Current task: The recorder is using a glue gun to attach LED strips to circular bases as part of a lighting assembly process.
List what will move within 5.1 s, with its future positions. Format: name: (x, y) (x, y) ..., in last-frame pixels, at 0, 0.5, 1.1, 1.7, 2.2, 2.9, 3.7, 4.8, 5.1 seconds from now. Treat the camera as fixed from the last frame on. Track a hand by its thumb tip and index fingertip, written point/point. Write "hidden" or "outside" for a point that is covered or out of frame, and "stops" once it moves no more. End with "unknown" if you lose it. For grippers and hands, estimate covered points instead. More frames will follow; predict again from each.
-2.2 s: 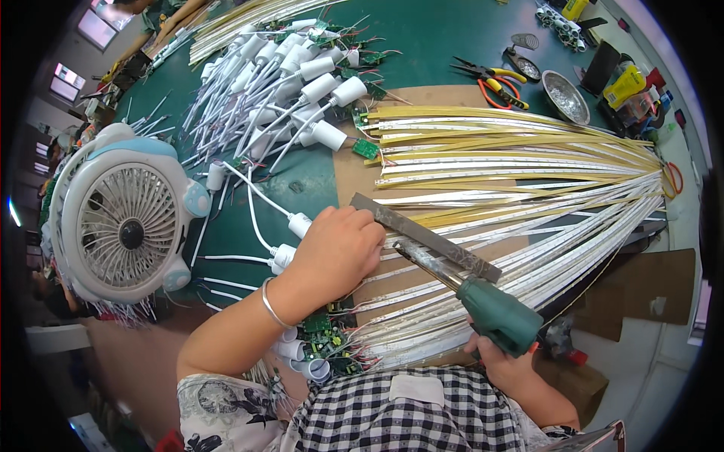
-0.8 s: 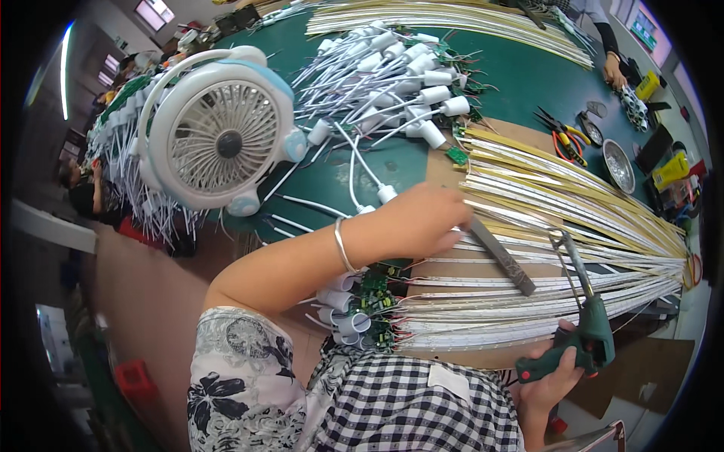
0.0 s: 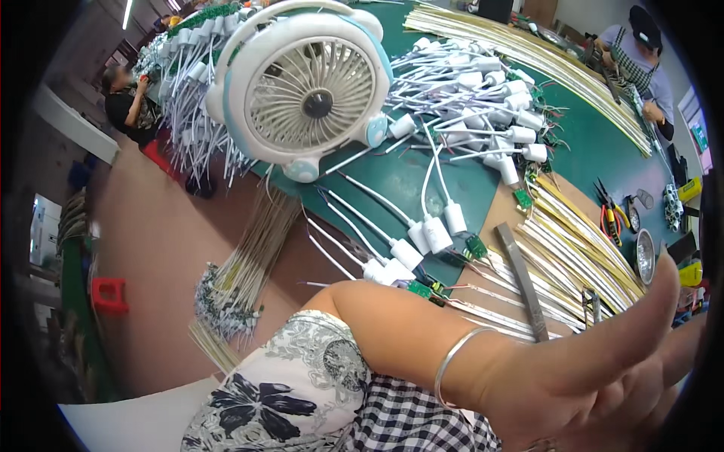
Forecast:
green soldering gun: (592, 310) (599, 321) (598, 311) (598, 362) (583, 348) (566, 326) (586, 350) (572, 345) (533, 353)
white lamp socket with cord and circuit board: (508, 171) (508, 171) (508, 171) (508, 171) (508, 171) (508, 171) (505, 151) (494, 173) (468, 189)
left hand: (647, 349)/(657, 346) (634, 370)/(647, 359) (598, 361)/(616, 341) (373, 130)/(384, 98) (455, 247)/(469, 238) (468, 261)/(469, 255) (514, 207)/(533, 206) (475, 227)/(486, 229) (450, 253)/(464, 252)
right hand: (543, 343)/(539, 325) (549, 351)/(542, 332) (568, 379)/(559, 356) (581, 381)/(584, 360) (565, 367)/(567, 347) (552, 348)/(552, 324) (569, 369)/(572, 347) (555, 366)/(549, 345) (517, 375)/(518, 351)

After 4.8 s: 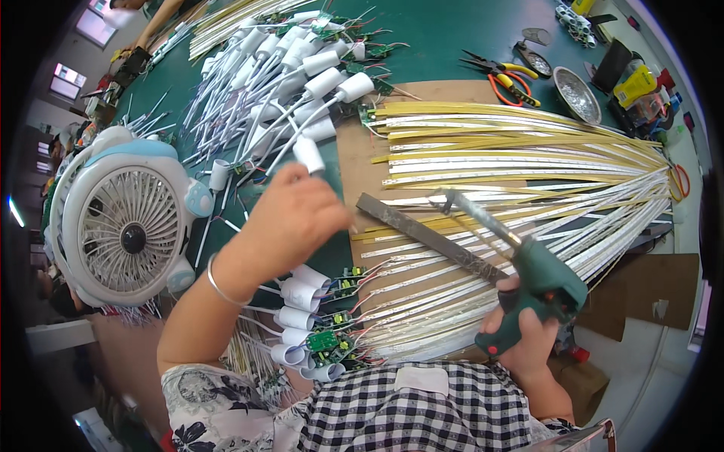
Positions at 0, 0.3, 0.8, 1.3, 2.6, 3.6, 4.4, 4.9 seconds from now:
green soldering gun: (537, 267) (495, 299) (477, 309) (470, 309) (474, 310) (466, 310) (481, 309) (479, 308)
white lamp socket with cord and circuit board: (309, 156) (299, 192) (302, 209) (301, 208) (302, 209) hidden (302, 209) (301, 208)
left hand: (335, 222)/(345, 218) (334, 261)/(343, 254) (346, 269)/(356, 258) stops
right hand: (525, 310)/(511, 277) (484, 340)/(479, 302) (462, 352)/(460, 325) (457, 353)/(457, 324) (459, 351)/(457, 325) (461, 339)/(457, 318) (466, 351)/(467, 326) (465, 351)/(469, 325)

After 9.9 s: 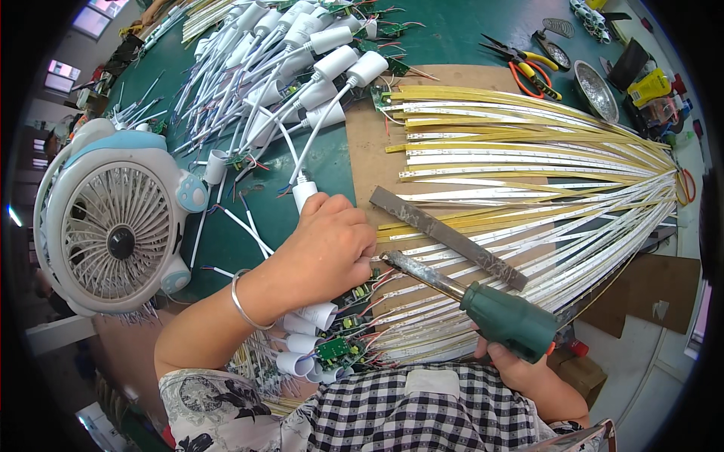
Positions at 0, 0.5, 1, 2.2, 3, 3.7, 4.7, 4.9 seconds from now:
green soldering gun: (491, 308) (486, 306) (486, 297) (535, 289) (554, 295) (567, 291) (626, 259) (624, 258)
flat metal file: (450, 236) (450, 236) (450, 236) (450, 236) (450, 236) (450, 236) (467, 259) (464, 272)
white lamp socket with cord and circuit board: (305, 195) (306, 193) (305, 193) (320, 282) (322, 293) hidden hidden hidden
bundle of white and yellow LED strips: (526, 207) (526, 207) (526, 207) (526, 207) (526, 207) (518, 228) (527, 225) (527, 225)
left hand: (359, 261)/(358, 259) (358, 261)/(359, 258) (358, 258)/(359, 258) (312, 240)/(344, 227) (322, 293)/(341, 257) (371, 303)/(397, 270) (405, 255)/(424, 231) (396, 277)/(416, 250)
right hand: (474, 353)/(476, 326) (475, 351)/(476, 329) (480, 340)/(481, 306) (522, 331)/(520, 284) (538, 341)/(536, 291) (552, 328)/(553, 285) (612, 291)/(605, 260) (613, 290)/(606, 257)

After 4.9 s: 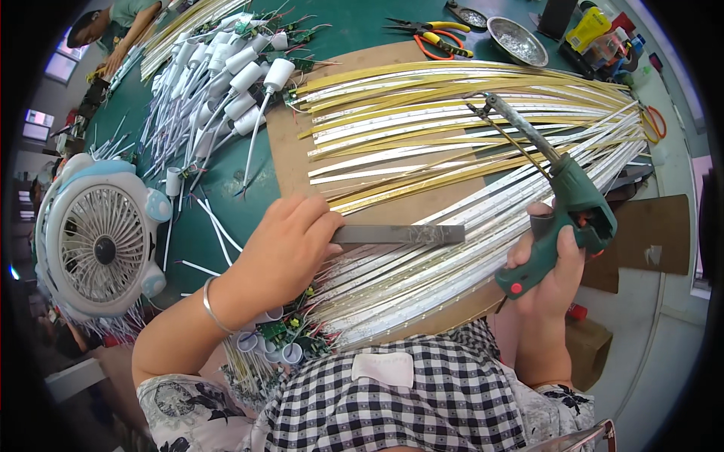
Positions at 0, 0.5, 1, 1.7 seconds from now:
green soldering gun: (574, 190) (560, 186) stops
flat metal file: (385, 234) (394, 290) (386, 284) (386, 284)
left hand: (328, 252)/(336, 221) (354, 307)/(368, 278) (345, 229)/(354, 187) (334, 212)/(324, 202)
right hand: (568, 227)/(555, 196) (558, 224)/(534, 199) (554, 227)/(528, 203) (559, 229)/(535, 200)

